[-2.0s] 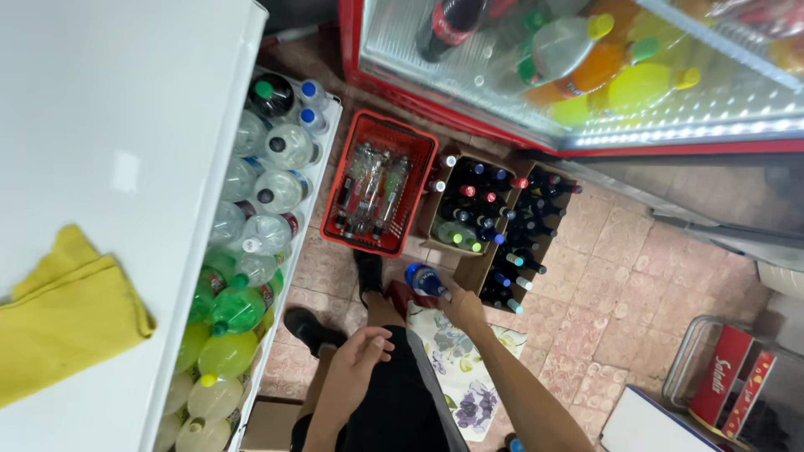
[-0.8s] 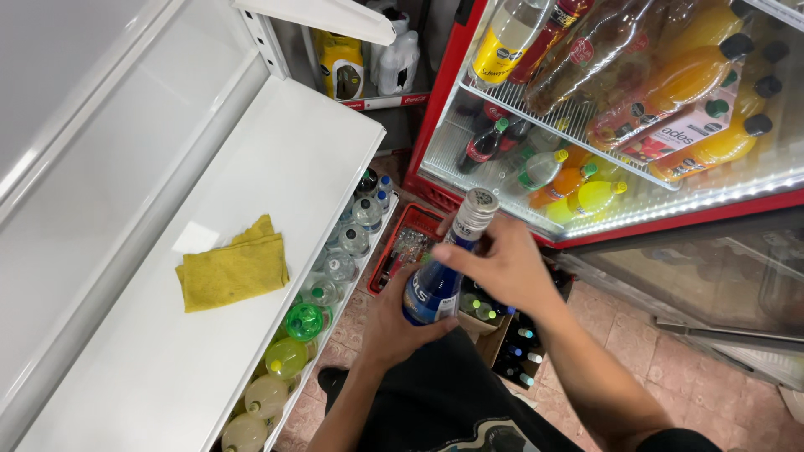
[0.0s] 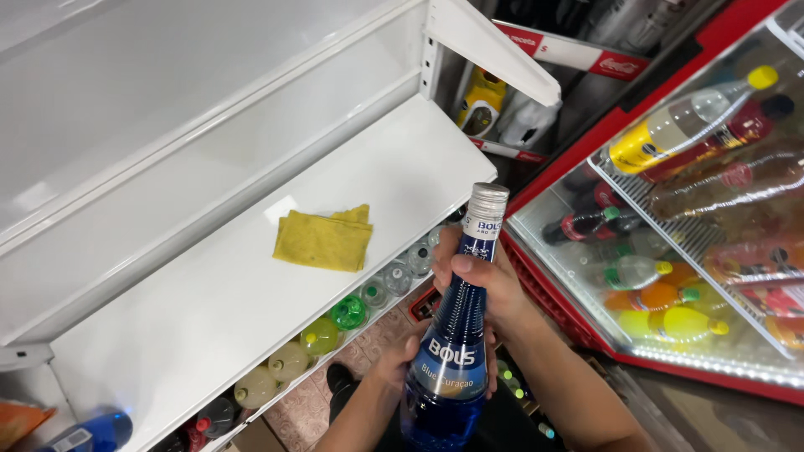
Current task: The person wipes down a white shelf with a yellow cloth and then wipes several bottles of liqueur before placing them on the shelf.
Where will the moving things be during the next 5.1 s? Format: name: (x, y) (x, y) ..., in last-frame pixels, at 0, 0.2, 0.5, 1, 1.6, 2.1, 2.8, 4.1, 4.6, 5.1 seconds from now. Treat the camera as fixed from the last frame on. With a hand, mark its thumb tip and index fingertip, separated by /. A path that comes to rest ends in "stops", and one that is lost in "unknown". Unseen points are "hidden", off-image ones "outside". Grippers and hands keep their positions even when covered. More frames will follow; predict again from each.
blue Bols liqueur bottle: (455, 345) (415, 338) (319, 346) (135, 376) (127, 359) (190, 329) (133, 327) (296, 283) (293, 248) (291, 254)
yellow cloth: (323, 239) (323, 239) (323, 239) (331, 246) (292, 312) (160, 363) (172, 345) (371, 372) (392, 312) (387, 256)
left hand: (415, 352)/(493, 348) (383, 366)/(461, 336) (290, 359)/(358, 332) (92, 401)/(179, 345) (87, 348)/(155, 338) (177, 338)/(196, 336) (90, 323)/(159, 307) (277, 310)/(320, 257) (303, 263)/(302, 233) (296, 257)/(276, 242)
right hand: (453, 272)/(451, 284) (396, 274)/(403, 281) (347, 207)/(337, 244) (332, 291)/(333, 262) (276, 303)/(280, 303) outside/(90, 443) (111, 439)/(93, 383) (431, 294)/(405, 280) (395, 273)/(365, 252) (369, 322)/(401, 236)

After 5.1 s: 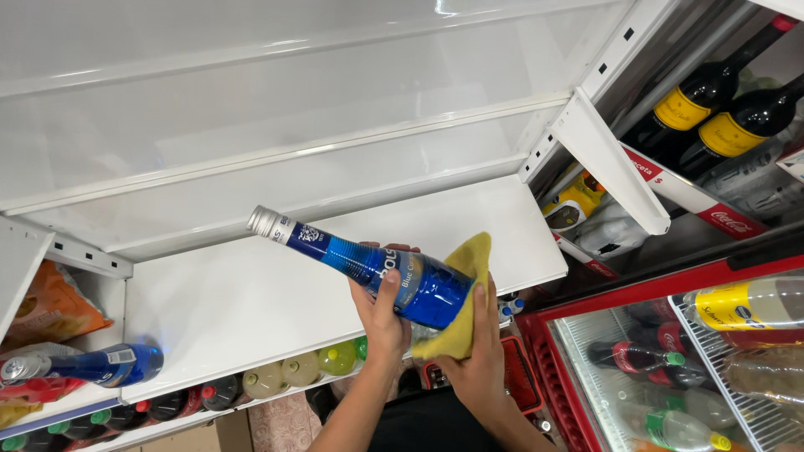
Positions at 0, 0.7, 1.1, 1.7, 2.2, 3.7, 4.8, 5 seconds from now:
blue Bols liqueur bottle: (389, 274) (406, 297) (425, 318) (410, 341) (384, 352) (331, 343) (106, 340) (99, 331)
yellow cloth: (462, 308) (411, 324) (402, 276) (423, 245) (420, 267) (403, 265) stops
left hand: (396, 278)/(378, 258) (380, 284)/(409, 284) (409, 300)/(428, 311) (383, 312)/(427, 324) (385, 347)/(402, 335) (375, 373)/(342, 315) (121, 432)/(131, 420) (114, 431)/(126, 422)
right hand: (428, 361)/(485, 295) (392, 311)/(402, 240) (411, 247)/(417, 235) (424, 220)/(431, 228) (425, 252)/(426, 252) (326, 365)/(323, 317) (106, 336)/(125, 313) (95, 324)/(114, 304)

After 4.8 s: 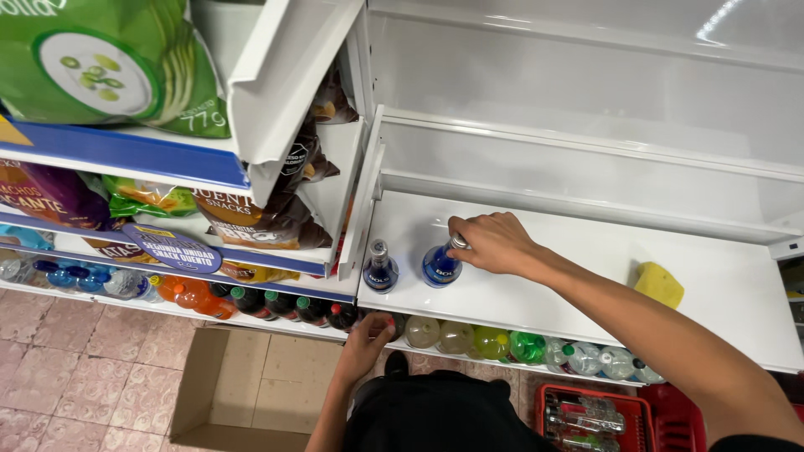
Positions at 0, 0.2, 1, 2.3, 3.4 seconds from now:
blue Bols liqueur bottle: (443, 260) (426, 248) (388, 233) (383, 236) (381, 238)
left hand: (393, 335)/(394, 329) (386, 332)/(388, 328) (379, 335)/(383, 330) (397, 295)/(374, 286) (396, 299)/(374, 298)
right hand: (451, 258)/(461, 244) (429, 242)/(440, 231) (387, 225)/(400, 215) (373, 235)/(378, 225) (369, 239)/(374, 228)

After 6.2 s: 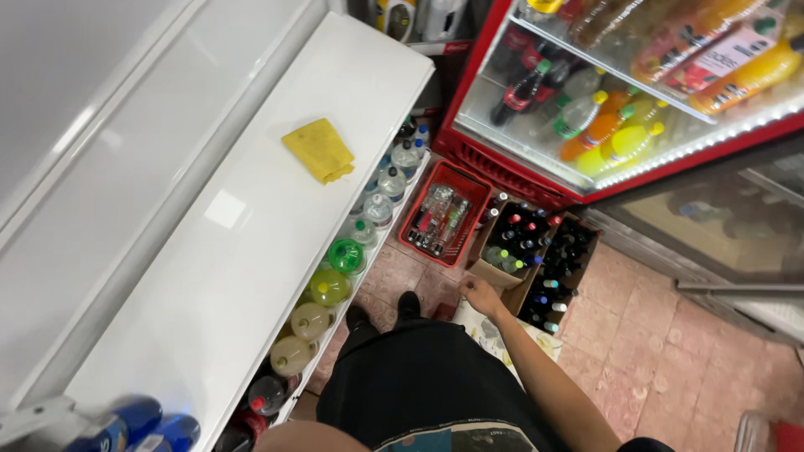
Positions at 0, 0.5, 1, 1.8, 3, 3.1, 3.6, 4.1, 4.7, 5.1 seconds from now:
red Bols liqueur bottle: hidden (491, 212) (491, 212) (491, 212) (478, 240) (474, 249) (478, 276) (502, 261) (578, 215) (520, 150)
right hand: (456, 296)/(458, 298) (462, 322)/(462, 325) (460, 320)/(457, 325) (498, 239)/(505, 241) (482, 255)/(483, 258) (476, 264)/(480, 263) (486, 296)/(490, 297) (518, 286)/(522, 280) (611, 214)/(618, 219) (541, 121)/(518, 99)

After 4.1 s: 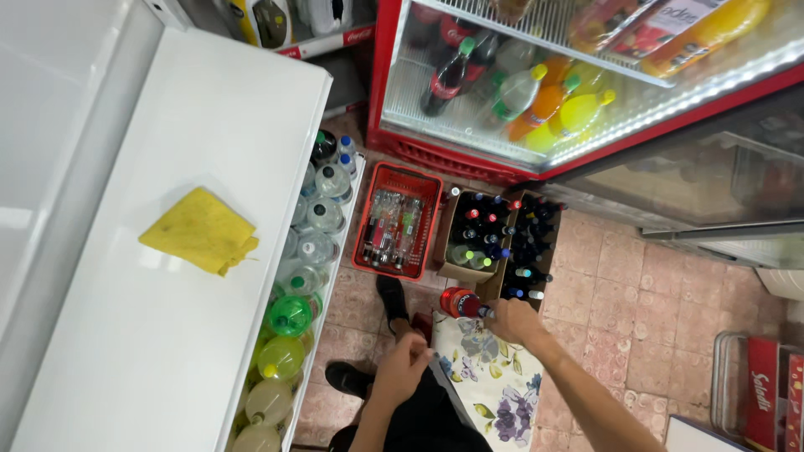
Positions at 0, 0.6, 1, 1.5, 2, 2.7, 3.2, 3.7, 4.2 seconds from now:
yellow cloth: (201, 231) (201, 231) (201, 231) (201, 231) (201, 231) (204, 235) (177, 275) outside outside
red Bols liqueur bottle: (464, 304) (552, 398) (443, 315) (343, 347) (262, 385) outside outside outside outside
left hand: (431, 354)/(427, 352) (539, 414)/(529, 328) (484, 325)/(441, 272) (310, 338)/(338, 264) (272, 343)/(320, 291) outside outside outside/(123, 443) outside
right hand: (486, 325)/(490, 312) (599, 377)/(607, 363) (467, 268)/(427, 202) (326, 226)/(342, 241) (119, 340)/(144, 369) (199, 222)/(222, 198) (164, 267)/(164, 259) outside outside

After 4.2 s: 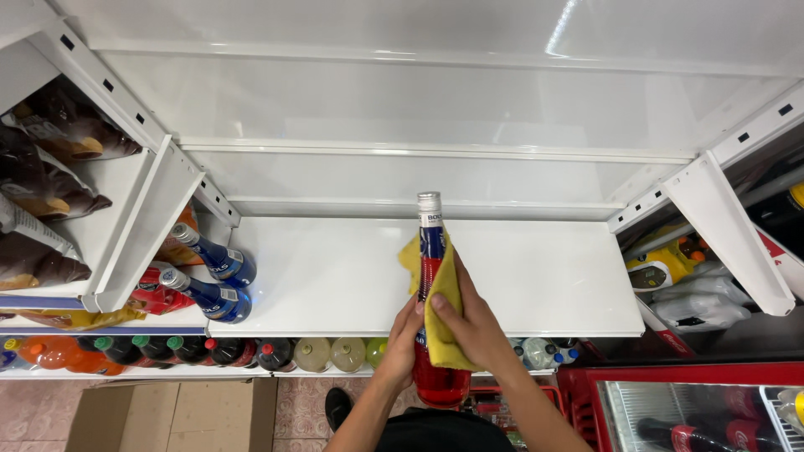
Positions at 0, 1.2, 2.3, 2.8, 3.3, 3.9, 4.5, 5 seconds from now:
yellow cloth: (442, 301) (417, 332) (429, 359) (440, 417) (408, 394) (389, 386) (361, 339) (405, 389)
red Bols liqueur bottle: (436, 314) (415, 307) (397, 281) (376, 323) (373, 290) (361, 292) (349, 272) (372, 299)
left hand: (426, 310)/(437, 291) (407, 300)/(427, 293) (384, 310)/(401, 268) (355, 351)/(405, 318) (370, 316)/(393, 284) (366, 295)/(376, 279) (359, 285)/(362, 280) (375, 287)/(383, 278)
right hand: (433, 303)/(448, 259) (413, 337)/(415, 289) (434, 374)/(438, 338) (419, 372)/(417, 354) (426, 371)/(418, 350) (420, 355)/(403, 344) (338, 367)/(352, 338) (415, 375)/(410, 368)

